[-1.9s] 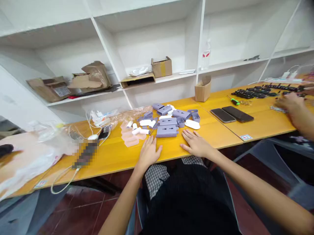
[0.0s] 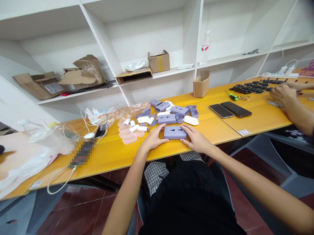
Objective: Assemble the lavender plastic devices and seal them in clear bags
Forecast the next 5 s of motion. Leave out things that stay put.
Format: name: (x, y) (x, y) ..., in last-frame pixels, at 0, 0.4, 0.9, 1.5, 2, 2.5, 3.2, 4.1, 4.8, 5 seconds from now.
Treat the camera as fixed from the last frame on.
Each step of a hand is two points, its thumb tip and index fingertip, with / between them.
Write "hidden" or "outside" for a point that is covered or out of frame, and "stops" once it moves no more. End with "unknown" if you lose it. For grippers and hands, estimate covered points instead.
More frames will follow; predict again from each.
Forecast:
lavender plastic device body: (175, 133) (176, 132) (176, 132) (176, 132) (177, 133) (181, 132) (182, 132) stops
small white end insert: (142, 129) (142, 129) (144, 128) (144, 129) (161, 130) (166, 132) (167, 134) (167, 133) stops
left hand: (169, 141)/(167, 124) (162, 137)/(166, 125) (148, 131)/(145, 122) (142, 132)/(146, 128) (161, 129)/(161, 122) (167, 139)/(166, 125) (167, 144)/(168, 128) (169, 142)/(168, 127) (170, 140)/(171, 127) (170, 139)/(171, 127)
right hand: (182, 139)/(180, 126) (183, 137)/(181, 125) (184, 138)/(181, 125) (184, 139)/(180, 126) (184, 140)/(182, 125) (188, 139)/(185, 124) (189, 140)/(186, 124) (189, 141)/(185, 124) (191, 139)/(186, 123) (192, 138)/(187, 124)

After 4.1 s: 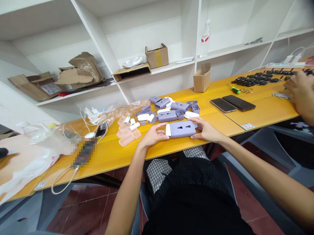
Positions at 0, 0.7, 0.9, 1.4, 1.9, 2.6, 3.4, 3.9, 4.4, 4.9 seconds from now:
left hand: (170, 139)/(168, 124) (171, 137)/(171, 124) (171, 136)/(171, 124) (171, 135)/(171, 124) (172, 136)/(172, 125) (172, 135)/(171, 124) (174, 136)/(173, 129) (163, 134)/(167, 127) (164, 134)/(167, 128) (168, 131)/(169, 124)
right hand: (190, 138)/(186, 120) (192, 135)/(187, 119) (193, 134)/(188, 120) (194, 134)/(187, 121) (195, 133)/(188, 121) (195, 134)/(188, 120) (186, 139)/(183, 121) stops

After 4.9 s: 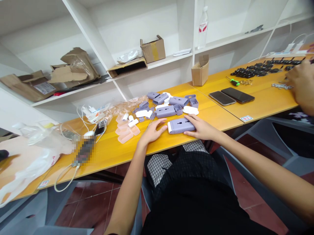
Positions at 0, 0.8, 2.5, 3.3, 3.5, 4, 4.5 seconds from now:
translucent pink cap: (135, 131) (135, 131) (135, 131) (135, 131) (135, 130) (150, 130) (165, 127)
left hand: (166, 127)/(167, 120) (170, 126)/(169, 122) (157, 130)/(161, 122) (137, 135)/(134, 122) (137, 135)/(133, 122) (148, 135)/(152, 115) (168, 133)/(170, 117)

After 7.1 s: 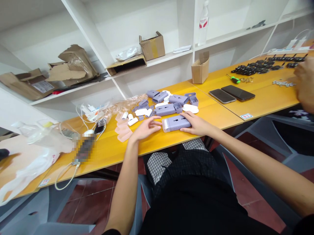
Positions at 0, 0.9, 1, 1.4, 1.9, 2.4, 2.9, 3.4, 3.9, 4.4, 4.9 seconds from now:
lavender plastic device body: (179, 123) (179, 122) (179, 122) (179, 122) (179, 122) (179, 122) (177, 123) (172, 122) stops
small white end insert: (166, 124) (167, 123) (167, 123) (167, 123) (167, 122) (167, 123) (164, 126) (160, 125) stops
left hand: (162, 128)/(162, 119) (164, 129)/(163, 122) (163, 129)/(162, 122) (163, 129)/(162, 125) (167, 130)/(165, 126) (165, 130)/(165, 124) (170, 134)/(167, 117) (156, 133)/(154, 124) (156, 135)/(154, 127) stops
right hand: (180, 130)/(177, 113) (181, 129)/(178, 114) (181, 129)/(178, 114) (181, 129)/(178, 113) (181, 128)/(178, 113) (181, 128)/(178, 113) (181, 129)/(177, 115) (187, 123)/(183, 116) (185, 124)/(183, 116) unknown

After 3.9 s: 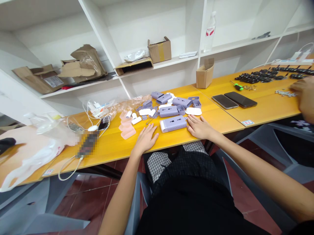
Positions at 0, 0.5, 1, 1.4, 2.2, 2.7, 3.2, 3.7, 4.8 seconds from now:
white oval plate: (193, 111) (193, 111) (193, 111) (193, 111) (193, 111) (193, 112) (185, 111) (183, 116) (179, 119)
left hand: (158, 134)/(157, 127) (158, 134)/(157, 127) (158, 135)/(157, 127) (158, 135)/(157, 127) (171, 131)/(168, 116) (170, 133)/(168, 118) (171, 135)/(170, 119) stops

